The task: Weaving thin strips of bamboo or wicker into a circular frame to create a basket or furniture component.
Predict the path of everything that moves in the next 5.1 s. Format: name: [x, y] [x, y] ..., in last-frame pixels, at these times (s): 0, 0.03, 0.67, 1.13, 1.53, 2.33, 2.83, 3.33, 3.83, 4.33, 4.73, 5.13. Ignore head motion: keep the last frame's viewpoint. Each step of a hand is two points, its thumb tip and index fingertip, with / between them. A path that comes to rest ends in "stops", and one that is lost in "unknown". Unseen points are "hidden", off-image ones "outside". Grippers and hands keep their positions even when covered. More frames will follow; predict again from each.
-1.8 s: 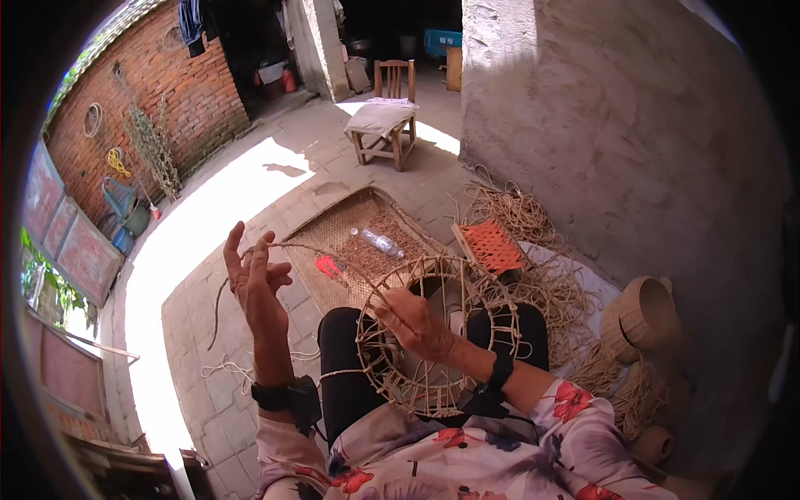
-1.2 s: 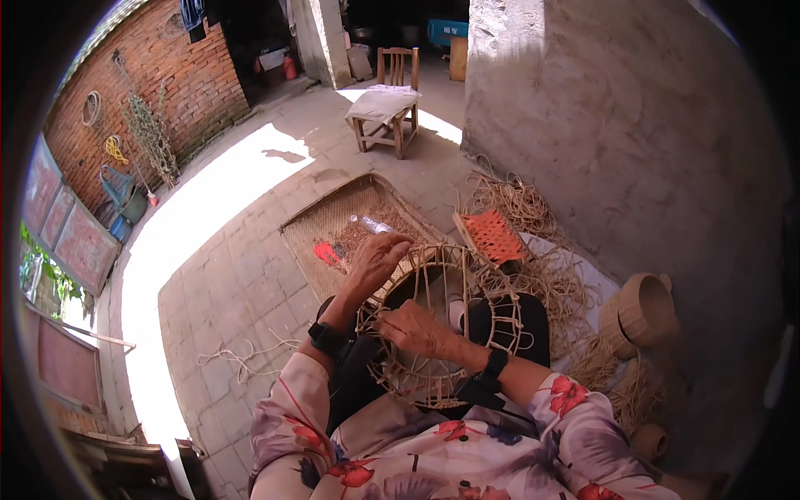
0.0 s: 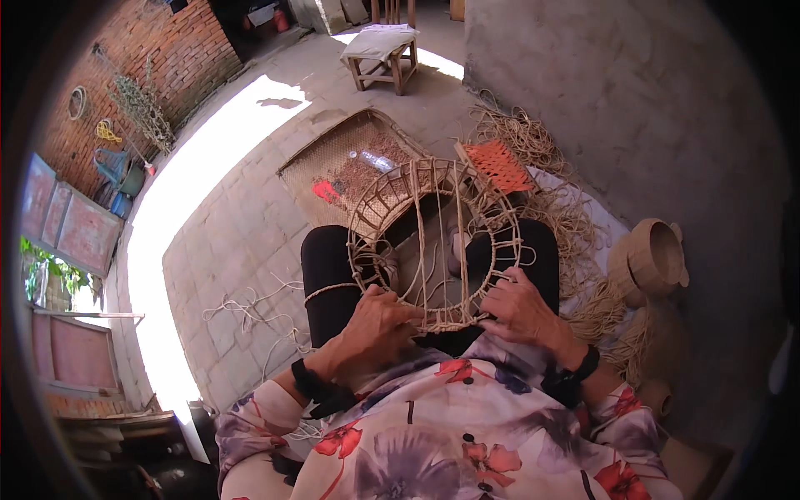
tan weaving cord: [422, 300] [425, 299] [417, 312] [424, 318] [416, 364] [412, 361] [423, 300] [424, 301] [425, 292] [430, 300] [428, 319] [463, 352]
left hand: [413, 333]/[420, 320] [413, 329]/[420, 315] [423, 350]/[426, 339] [429, 357]/[438, 346] [418, 319]/[415, 310] [417, 310]/[414, 305] [415, 310]/[412, 306] [419, 310]/[413, 308] [418, 314]/[415, 309] [415, 312]/[415, 307] [422, 318]/[415, 310] [425, 317]/[414, 311]
right hand: [484, 326]/[487, 314] [485, 321]/[488, 309] [468, 290]/[476, 284] [421, 333]/[428, 349] [420, 339]/[423, 351] [414, 350]/[425, 355] [439, 283]/[424, 258] [435, 306]/[399, 275] [442, 293]/[430, 283] [445, 298]/[451, 295] [442, 342]/[435, 332] [510, 379]/[511, 378]

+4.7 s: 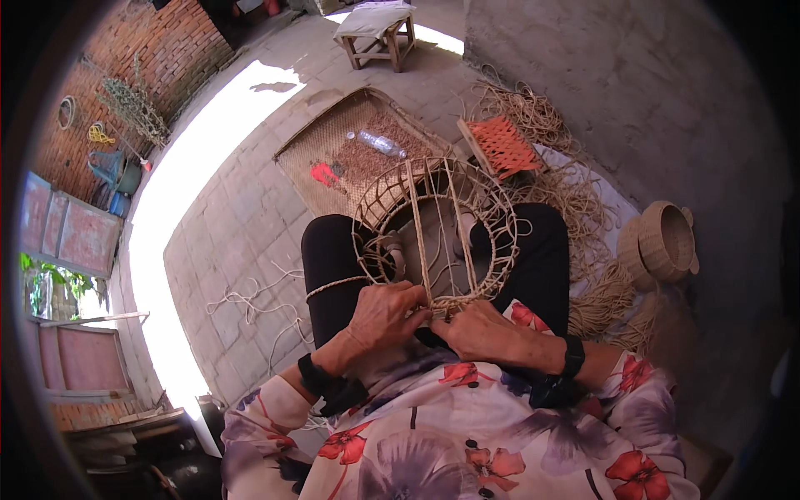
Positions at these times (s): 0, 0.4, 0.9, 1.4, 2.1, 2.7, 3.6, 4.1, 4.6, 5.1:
tan weaving cord: [434, 314] [471, 354] [472, 343] [435, 354] [405, 349] [387, 366] [448, 286] [507, 258] [473, 248] [446, 270]
left hand: [426, 314]/[420, 305] [430, 312]/[419, 306] [425, 310]/[418, 304] [432, 308]/[418, 301] [419, 310]/[416, 301] [420, 305]/[413, 304] [425, 308]/[416, 304] [447, 293]/[446, 287] [444, 289]/[441, 285] [459, 302]/[450, 293]
right hand: [449, 338]/[441, 327] [520, 387]/[522, 385] [537, 417]/[532, 410] [466, 457]/[472, 442] [391, 430]/[397, 420] [435, 279]/[423, 259] [469, 275]/[477, 271] [542, 229]/[550, 228] [481, 235]/[468, 240] [456, 259]/[449, 253]

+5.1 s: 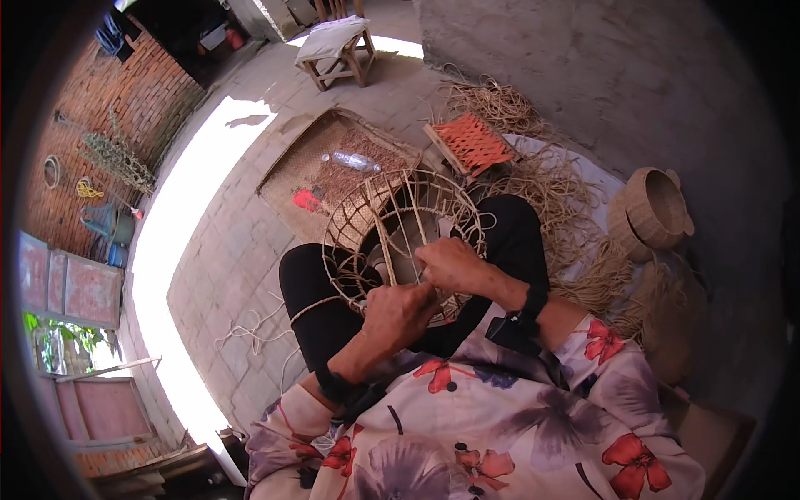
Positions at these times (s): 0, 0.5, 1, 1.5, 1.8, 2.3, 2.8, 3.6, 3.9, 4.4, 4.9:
tan weaving cord: [421, 278] [458, 272] [455, 267] [456, 256] [458, 258] [477, 253] [443, 294] [431, 350] [429, 349] [461, 313] [462, 305]
left hand: [437, 307]/[427, 300] [432, 307]/[428, 296] [435, 306]/[444, 290] [438, 304]/[443, 291] [440, 292]/[445, 285] [444, 292]/[445, 286] [441, 292]/[448, 286] [435, 313]/[445, 294] [445, 305]/[454, 287] [443, 297]/[465, 274] [442, 284]/[445, 262]
right hand: [431, 265]/[424, 261] [472, 263]/[459, 252] [470, 279]/[464, 281] [475, 271]/[474, 279] [478, 273]/[475, 280] [493, 249]/[487, 259] [472, 309]/[473, 315] [455, 352]/[459, 347] [457, 353]/[458, 346] [471, 339]/[466, 325] [483, 318]/[476, 312]

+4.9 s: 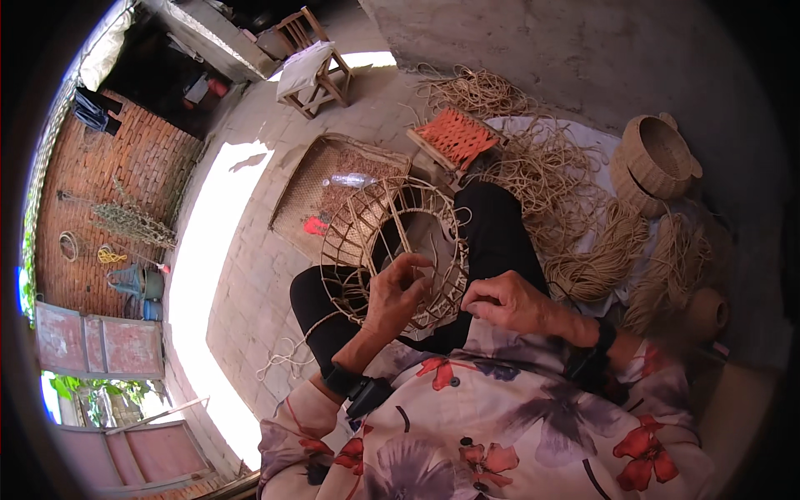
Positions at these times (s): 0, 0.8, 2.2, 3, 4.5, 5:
tan weaving cord: [450, 301] [439, 306] [423, 257] [453, 278] [407, 300] [419, 280]
left hand: [429, 284]/[428, 263] [416, 276]/[420, 271] [429, 290]/[430, 284] [445, 285]/[451, 258] [383, 266]/[381, 242] [403, 297]/[408, 283]
right hand: [472, 311]/[466, 306] [467, 323]/[459, 316] [437, 276]/[442, 273] [458, 290]/[465, 282] [437, 309]/[434, 303] [437, 281]/[433, 269]

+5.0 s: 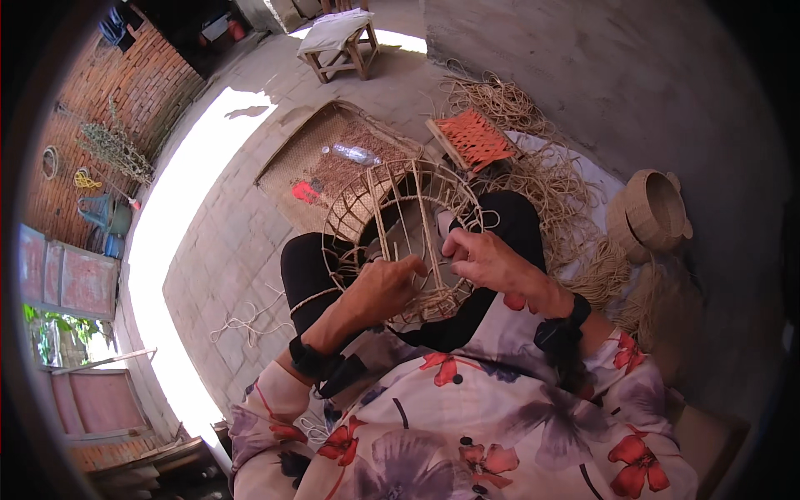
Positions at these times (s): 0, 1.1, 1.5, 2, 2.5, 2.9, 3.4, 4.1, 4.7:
tan weaving cord: [431, 271] [435, 276] [416, 299] [399, 286] [396, 298] [392, 304] [388, 311] [399, 314] [392, 310]
left hand: [411, 286]/[419, 273] [417, 296]/[412, 299] [399, 300]/[392, 301] [390, 264]/[384, 262] [378, 284]/[372, 285] [374, 304]/[366, 305] [370, 315]/[364, 316] [391, 344]/[396, 324] [395, 334]/[398, 328]
right hand: [451, 276]/[447, 263] [454, 267]/[446, 252] [448, 301]/[437, 286] [428, 311]/[420, 298] [429, 316]/[421, 298] [441, 303]/[422, 294] [436, 313]/[413, 304] [411, 312]/[408, 305] [413, 311]/[401, 297]

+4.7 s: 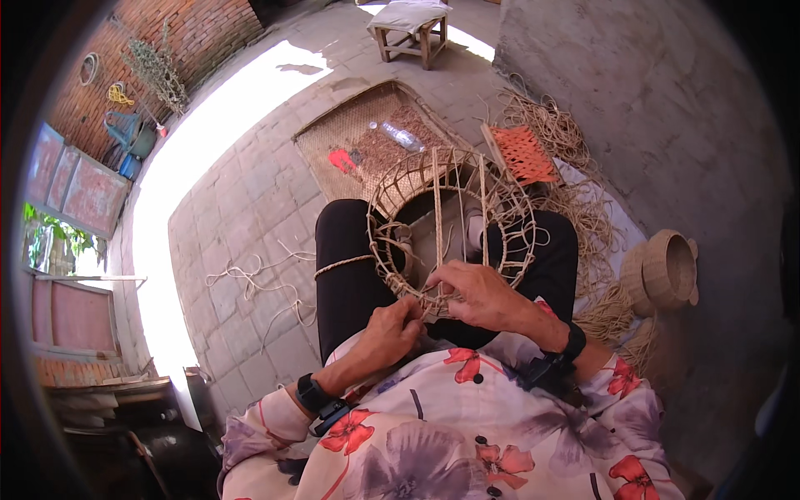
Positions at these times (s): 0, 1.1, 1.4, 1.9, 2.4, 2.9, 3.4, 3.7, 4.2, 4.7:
round wicker basket frame: [451, 231] [452, 227] [421, 233] [407, 239] [400, 243] [409, 239] [422, 235] [423, 232] [434, 229] [455, 225]
tan weaving cord: [422, 297] [421, 295] [391, 308] [382, 311] [377, 320] [385, 314] [412, 308] [409, 309] [411, 304] [431, 294]
left hand: [419, 322]/[422, 316] [395, 292]/[392, 292] [381, 299]/[377, 297] [376, 309]/[376, 290] [368, 313]/[372, 294] [374, 310]/[381, 297] [406, 312]/[398, 305] [405, 308]/[398, 305] [410, 299]/[395, 299] [417, 309]/[421, 283]
right hand: [446, 303]/[437, 287] [455, 293]/[461, 284] [556, 260]/[555, 261] [533, 267]/[532, 269] [515, 285]/[514, 287] [512, 305]/[514, 305] [559, 272]/[554, 270] [554, 289]/[550, 287] [537, 320]/[534, 320] [554, 296]/[551, 295]

